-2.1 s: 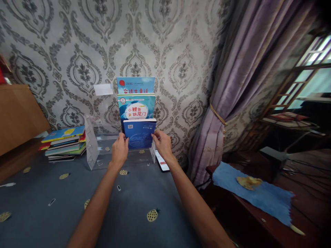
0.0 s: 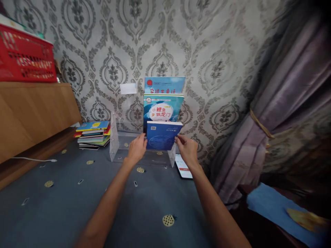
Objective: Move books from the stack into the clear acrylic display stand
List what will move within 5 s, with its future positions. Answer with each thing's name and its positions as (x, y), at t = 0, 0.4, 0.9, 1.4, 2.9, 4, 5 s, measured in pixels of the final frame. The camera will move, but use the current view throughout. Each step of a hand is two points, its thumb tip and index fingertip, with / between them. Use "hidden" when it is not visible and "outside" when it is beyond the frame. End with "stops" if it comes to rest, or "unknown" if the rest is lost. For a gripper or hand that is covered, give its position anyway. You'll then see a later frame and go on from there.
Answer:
light blue book with yellow heart: (94, 126) (94, 126) (92, 125) (92, 126) (87, 164) (104, 195) (141, 199)
left hand: (145, 140)/(146, 135) (99, 127)/(101, 126) (107, 129)/(103, 127) (101, 131)/(101, 130) (82, 181)/(96, 166) (100, 179)/(94, 176) (128, 184)/(129, 179)
right hand: (175, 137)/(173, 135) (176, 145)/(175, 142) (153, 185)/(147, 184) (153, 185)/(147, 184) (151, 187)/(146, 187) (153, 184)/(148, 182) (144, 201)/(148, 181)

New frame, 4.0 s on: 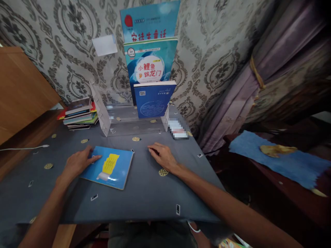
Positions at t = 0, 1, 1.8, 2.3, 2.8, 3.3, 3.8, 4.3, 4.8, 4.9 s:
light blue book with yellow heart: (107, 166) (140, 163) (146, 162) (147, 162) (148, 160) (146, 147) (147, 158) (147, 160) stops
left hand: (99, 155)/(93, 153) (126, 154)/(127, 149) (133, 157)/(134, 149) (143, 180)/(140, 156) (140, 177)/(142, 166) (124, 157)/(126, 159) (133, 156)/(130, 164) (133, 147)/(134, 146) (133, 147)/(137, 144) (133, 146)/(136, 144)
right hand: (149, 149)/(145, 148) (143, 163)/(145, 147) (151, 157)/(151, 146) (154, 156)/(151, 145) (155, 151)/(151, 147) (171, 140)/(161, 138) (155, 151)/(157, 155) (157, 150)/(162, 154) (130, 153)/(129, 140) (130, 152)/(129, 140)

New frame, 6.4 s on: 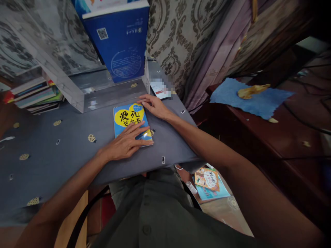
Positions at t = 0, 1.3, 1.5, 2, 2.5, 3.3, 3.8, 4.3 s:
left hand: (139, 143)/(153, 144) (112, 151)/(121, 149) (113, 149)/(122, 148) (117, 117)/(120, 111) (116, 114)/(116, 106) (121, 119)/(118, 108) (120, 115)/(115, 107) (119, 116)/(114, 108)
right hand: (141, 103)/(137, 99) (123, 149)/(117, 133) (134, 126)/(132, 115) (133, 114)/(133, 105) (135, 114)/(134, 105) (134, 109)/(139, 94) (131, 115)/(131, 109) (131, 113)/(131, 110)

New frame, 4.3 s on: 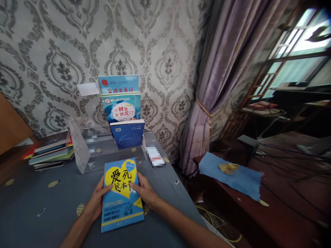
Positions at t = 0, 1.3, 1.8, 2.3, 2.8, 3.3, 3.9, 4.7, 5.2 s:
light blue book with yellow heart: (122, 192) (126, 189) (125, 179) (126, 172) (124, 176) (125, 174) (129, 160) (129, 138) (129, 139)
left hand: (116, 184)/(113, 171) (117, 187)/(117, 171) (117, 178)/(118, 163) (118, 180)/(114, 164) (121, 181)/(115, 169) (121, 179)/(115, 169) (121, 170)/(120, 163) (122, 149)/(120, 143) (122, 149)/(120, 143)
right hand: (127, 183)/(128, 177) (136, 161)/(132, 166) (134, 169)/(131, 169) (137, 174)/(136, 173) (137, 180)/(136, 170) (138, 180)/(137, 169) (140, 167)/(140, 161) (140, 144)/(139, 141) (139, 144)/(139, 139)

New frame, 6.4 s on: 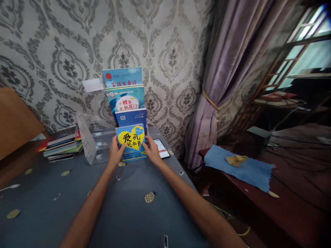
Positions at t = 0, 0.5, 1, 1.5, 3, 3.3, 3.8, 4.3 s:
right hand: (143, 143)/(142, 137) (139, 137)/(137, 130) (141, 139)/(139, 130) (141, 140)/(141, 133) unknown

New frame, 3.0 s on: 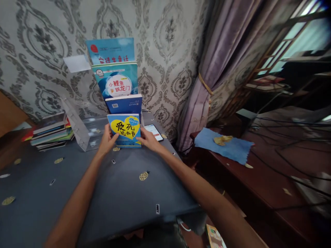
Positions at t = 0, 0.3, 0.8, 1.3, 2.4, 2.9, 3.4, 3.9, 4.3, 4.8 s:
light blue book with yellow heart: (126, 131) (125, 130) (125, 130) (129, 132) (127, 132) (129, 126) (123, 104) (121, 92) (126, 98) (127, 110)
left hand: (119, 133)/(114, 124) (120, 133)/(115, 125) (122, 131)/(110, 119) (135, 123)/(129, 118) (116, 130)/(112, 125) (115, 126)/(115, 123) (111, 108)/(108, 107) unknown

